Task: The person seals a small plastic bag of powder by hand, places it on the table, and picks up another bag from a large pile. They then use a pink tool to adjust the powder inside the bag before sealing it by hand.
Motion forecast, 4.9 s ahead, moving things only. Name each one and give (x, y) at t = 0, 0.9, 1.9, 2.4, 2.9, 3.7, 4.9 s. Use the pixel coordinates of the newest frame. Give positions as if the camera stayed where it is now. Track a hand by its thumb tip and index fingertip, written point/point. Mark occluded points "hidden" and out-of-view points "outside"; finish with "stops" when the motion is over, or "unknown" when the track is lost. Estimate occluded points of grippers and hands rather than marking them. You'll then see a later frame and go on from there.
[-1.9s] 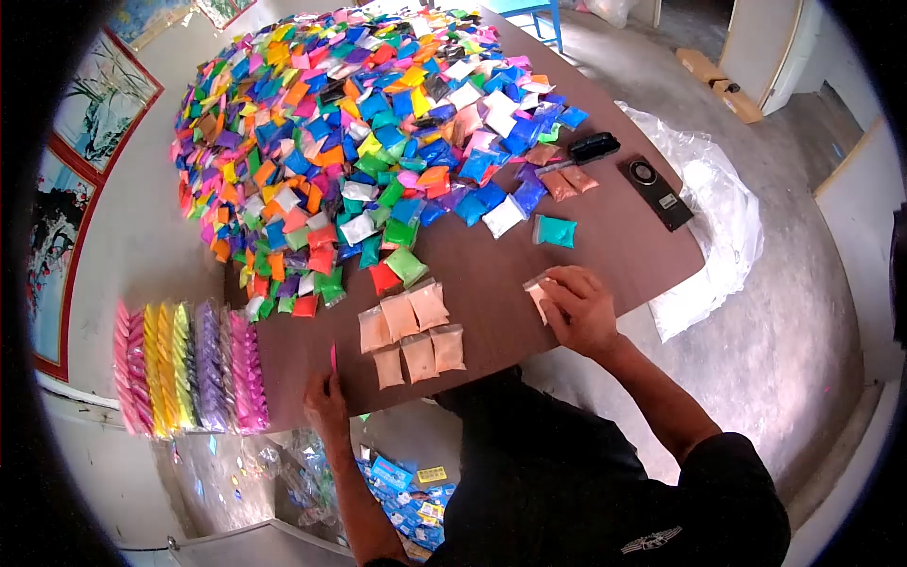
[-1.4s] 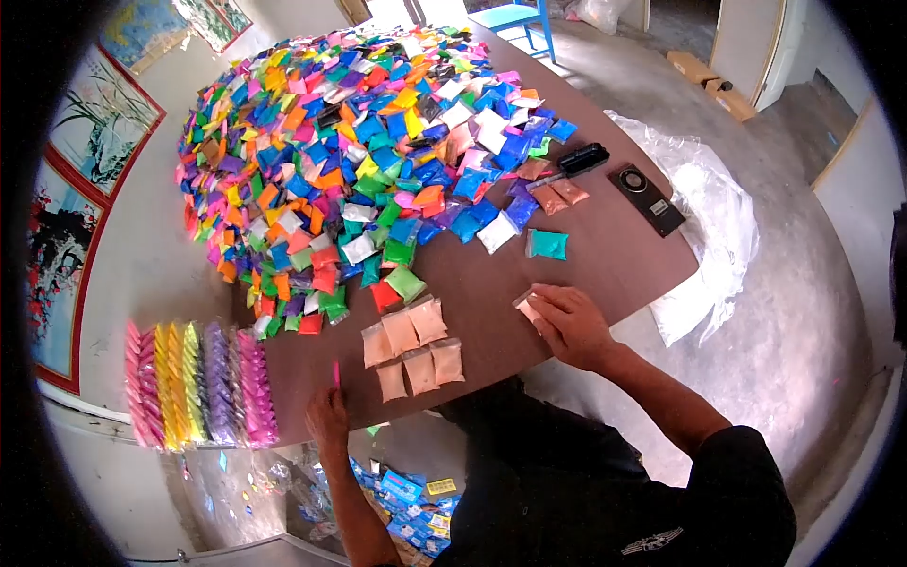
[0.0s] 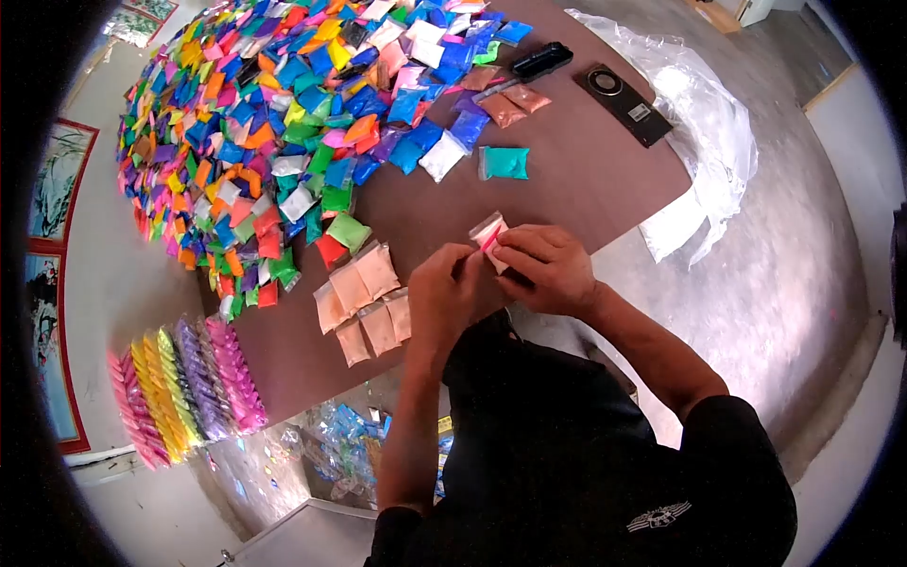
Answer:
pink plastic tool: (489, 242) (502, 221) (483, 230) (492, 221) (486, 229) (487, 240) (487, 248)
left hand: (472, 256)/(470, 251) (483, 227)/(480, 229) (466, 245)/(463, 241) (475, 230)/(476, 227) (470, 238)/(468, 234) (474, 253)/(470, 250) (478, 265)/(474, 265)

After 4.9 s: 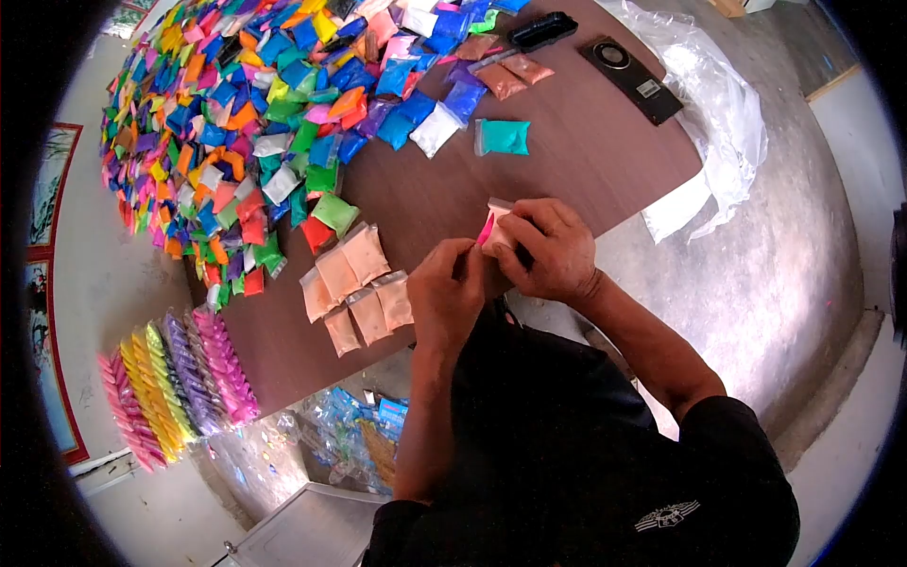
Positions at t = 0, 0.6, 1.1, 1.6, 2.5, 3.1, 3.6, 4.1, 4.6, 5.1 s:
pink plastic tool: (485, 230) (470, 233) (483, 237) (471, 235) (484, 238) (469, 240) (460, 240) (465, 239) (465, 230) (463, 211)
left hand: (475, 248)/(470, 248) (463, 256)/(459, 252) (474, 258)/(469, 257) (468, 257)/(464, 258) (480, 258)/(474, 258) (466, 259)/(461, 260) (459, 262)/(455, 263) (465, 259)/(460, 260) (462, 250)/(459, 249) (462, 229)/(456, 233)

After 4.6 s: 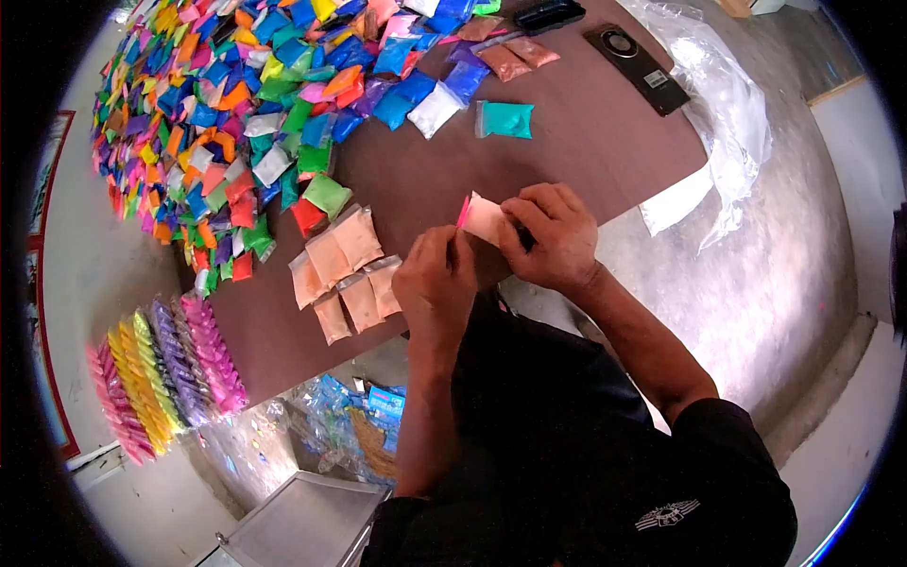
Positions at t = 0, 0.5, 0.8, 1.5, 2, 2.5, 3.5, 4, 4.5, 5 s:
pink plastic tool: (463, 214) (463, 194) (492, 213) (446, 211) (458, 210) (466, 203) (460, 222) (456, 221) (462, 223) (473, 223)
left hand: (460, 234)/(457, 234) (460, 213)/(454, 217) (480, 231)/(476, 231) (447, 234)/(441, 236) (457, 228)/(449, 229) (462, 220)/(455, 222) (460, 240)/(453, 246) (456, 240)/(449, 249) (460, 242)/(455, 249) (469, 242)/(463, 247)
right hand: (507, 222)/(513, 207) (507, 223)/(514, 210) (506, 222)/(514, 210) (503, 227)/(492, 195) (507, 216)/(499, 192) (507, 220)/(502, 193) (501, 219)/(507, 189) (498, 222)/(504, 194) (504, 215)/(513, 202) (502, 215)/(521, 208)

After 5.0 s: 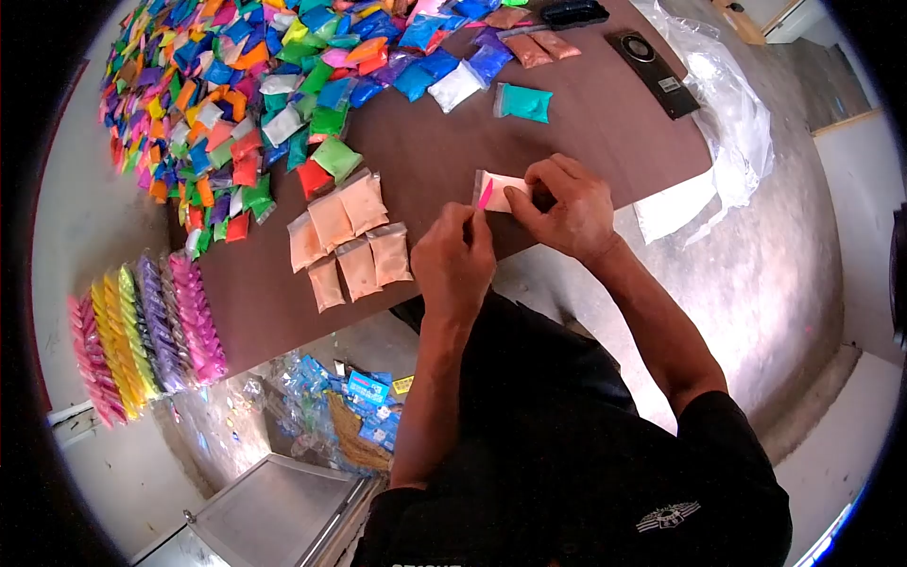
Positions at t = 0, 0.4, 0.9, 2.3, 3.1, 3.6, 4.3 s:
pink plastic tool: (485, 196) (495, 202) (496, 204) (502, 191) (478, 184) (500, 194) (508, 183)
left hand: (479, 214)/(473, 219) (494, 221)/(486, 225) (495, 223)/(489, 226) (498, 206)/(490, 210) (466, 195)/(459, 202) (493, 212)/(486, 215) (495, 196)/(487, 196)

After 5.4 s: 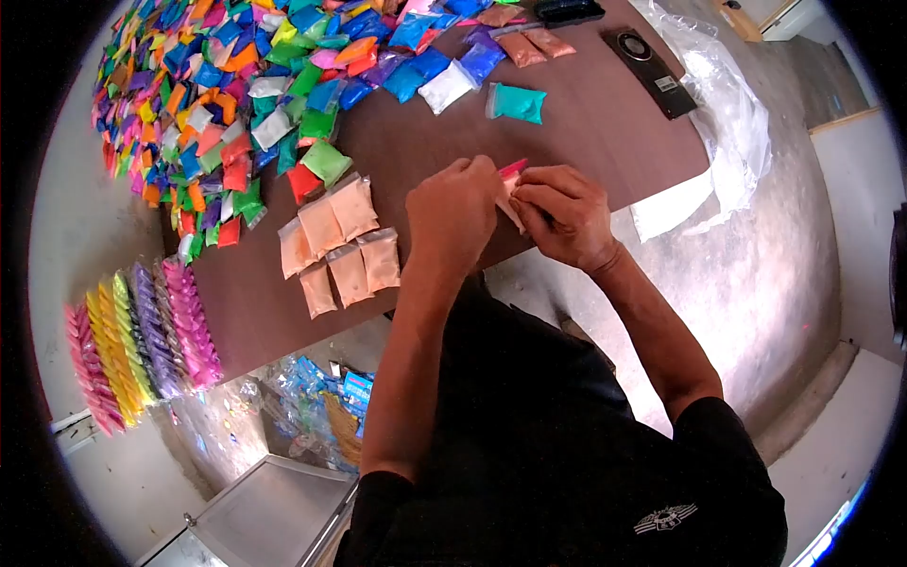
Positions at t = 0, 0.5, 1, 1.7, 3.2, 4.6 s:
pink plastic tool: (510, 169) (482, 189) (466, 192) (486, 206) (476, 189) (498, 182)
left hand: (493, 176)/(485, 180) (474, 208)/(468, 211) (462, 208)/(456, 212) (478, 222)/(471, 218) (474, 204)/(465, 211) (490, 195)/(477, 206)
right hand: (519, 202)/(520, 191) (514, 207)/(520, 194) (522, 224)/(521, 200) (522, 190)/(520, 179) (533, 192)/(533, 185) (533, 193)/(533, 185)

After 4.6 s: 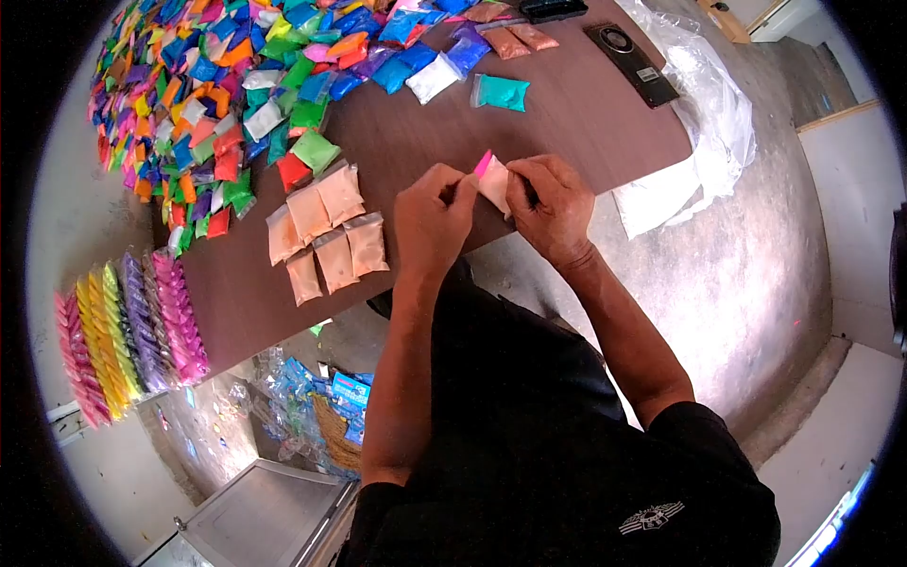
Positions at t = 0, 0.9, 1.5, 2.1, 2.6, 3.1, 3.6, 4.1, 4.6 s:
pink plastic tool: (482, 166) (498, 158) (504, 162) (489, 173) (487, 181) (478, 182) (482, 185) (476, 186) (469, 188)
left hand: (473, 178)/(461, 189) (486, 167)/(473, 174) (492, 172)/(481, 180) (479, 188)/(470, 197) (478, 196)/(468, 206) (470, 198)/(462, 209) (474, 202)/(465, 212) (472, 203)/(462, 211) (462, 205)/(452, 215)

